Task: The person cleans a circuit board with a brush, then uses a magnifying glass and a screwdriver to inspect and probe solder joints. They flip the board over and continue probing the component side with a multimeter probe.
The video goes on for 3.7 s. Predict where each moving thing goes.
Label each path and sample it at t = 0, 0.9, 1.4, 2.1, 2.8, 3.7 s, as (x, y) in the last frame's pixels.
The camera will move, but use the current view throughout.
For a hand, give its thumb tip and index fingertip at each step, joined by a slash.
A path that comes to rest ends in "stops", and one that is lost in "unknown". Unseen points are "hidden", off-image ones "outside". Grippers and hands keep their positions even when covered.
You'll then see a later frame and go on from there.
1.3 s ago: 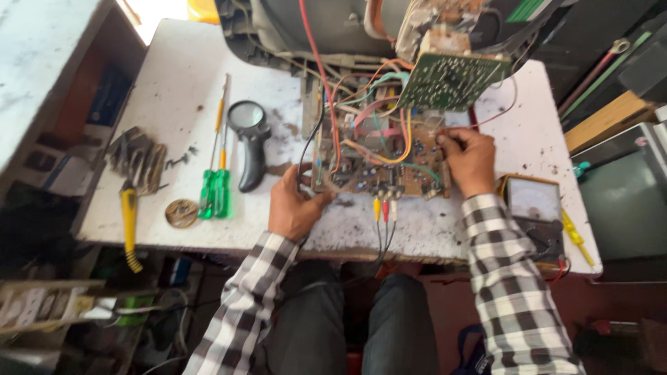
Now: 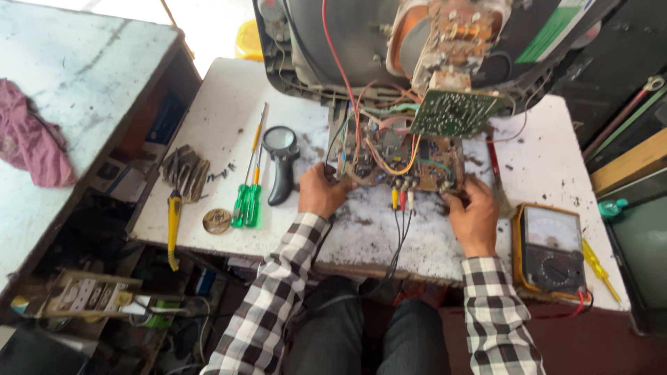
black magnifying glass: (281, 161) (281, 161) (273, 155) (207, 310) (279, 283) hidden
short green-handled screwdriver: (254, 194) (254, 194) (259, 195) (265, 197) (318, 319) hidden
left hand: (353, 184)/(334, 175) (293, 230)/(283, 215) (274, 177)/(255, 167) (221, 351)/(214, 333) (276, 295)/(265, 285) (326, 268)/(317, 270)
right hand: (452, 193)/(460, 180) (370, 298)/(372, 290) (342, 301)/(343, 293) (251, 201)/(273, 202) (317, 322)/(308, 319) (320, 334)/(321, 322)

